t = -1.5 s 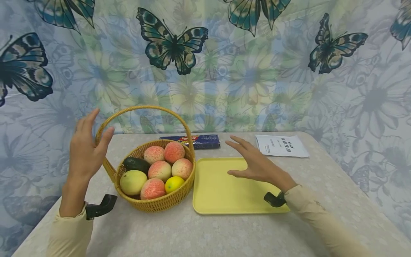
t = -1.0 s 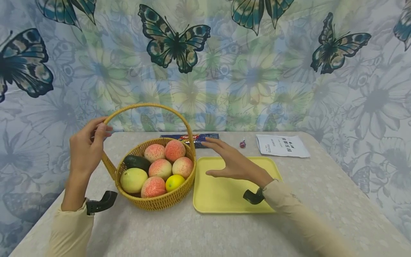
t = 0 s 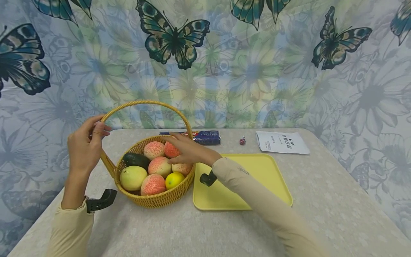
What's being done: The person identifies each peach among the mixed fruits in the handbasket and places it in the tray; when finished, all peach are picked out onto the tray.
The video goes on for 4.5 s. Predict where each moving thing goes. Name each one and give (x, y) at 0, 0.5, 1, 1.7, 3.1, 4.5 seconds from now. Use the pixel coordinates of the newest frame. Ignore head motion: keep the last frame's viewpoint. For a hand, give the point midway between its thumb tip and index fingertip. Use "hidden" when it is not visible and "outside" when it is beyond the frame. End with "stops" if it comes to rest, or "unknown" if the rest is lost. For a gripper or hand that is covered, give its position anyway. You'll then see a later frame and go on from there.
red-pink peach: (172, 148) (172, 148) (173, 148) (172, 147) (184, 146) (211, 155)
right hand: (159, 149) (158, 144) (163, 145) (164, 145) (178, 144) (206, 154)

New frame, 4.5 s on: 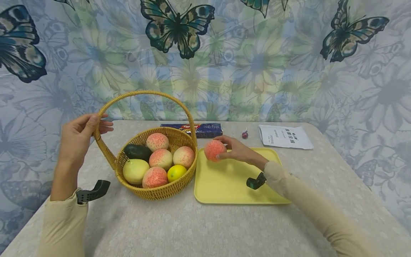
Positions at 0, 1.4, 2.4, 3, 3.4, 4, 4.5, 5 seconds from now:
right hand: (209, 148) (210, 153) (207, 147) (185, 147) (181, 145) (170, 148) (169, 153) (171, 154)

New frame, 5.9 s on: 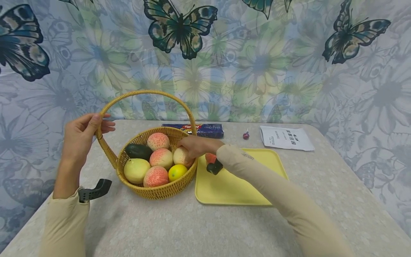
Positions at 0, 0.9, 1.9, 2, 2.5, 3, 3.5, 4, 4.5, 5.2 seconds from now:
pink and cream peach: (184, 157) (182, 155) (186, 152) (187, 152) (192, 150) (197, 148) (210, 146) (220, 145) (229, 145) (237, 146)
right hand: (175, 157) (173, 153) (178, 151) (179, 150) (183, 148) (186, 146) (198, 143) (209, 139) (219, 142) (229, 143)

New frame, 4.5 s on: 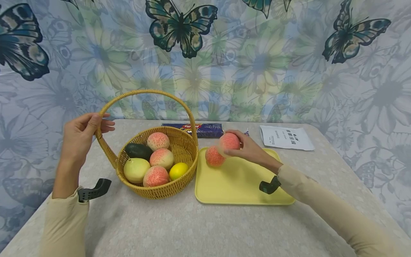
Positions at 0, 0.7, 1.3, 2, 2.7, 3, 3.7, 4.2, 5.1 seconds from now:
pink and cream peach: (229, 144) (237, 145) (245, 147) (241, 155) stops
right hand: (219, 141) (229, 142) (237, 145) (234, 152) (232, 153) (231, 152) (230, 149) (223, 142) (199, 145)

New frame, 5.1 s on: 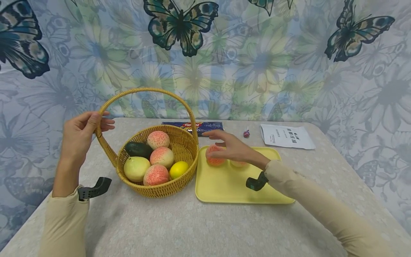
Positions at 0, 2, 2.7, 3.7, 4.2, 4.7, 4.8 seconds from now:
right hand: (199, 144) (166, 146) (159, 148) (155, 154) (157, 155) (160, 154) (160, 154)

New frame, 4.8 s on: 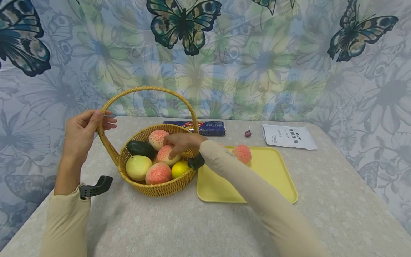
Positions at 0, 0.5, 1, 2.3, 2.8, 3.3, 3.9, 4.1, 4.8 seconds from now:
pink and pale yellow peach: (168, 156) (169, 153) (172, 148) (192, 147) (207, 146) (217, 149) (228, 151) (232, 151) (249, 143)
right hand: (162, 152) (162, 149) (165, 145) (188, 142) (202, 141) (213, 145) (224, 146) (228, 145) (247, 138)

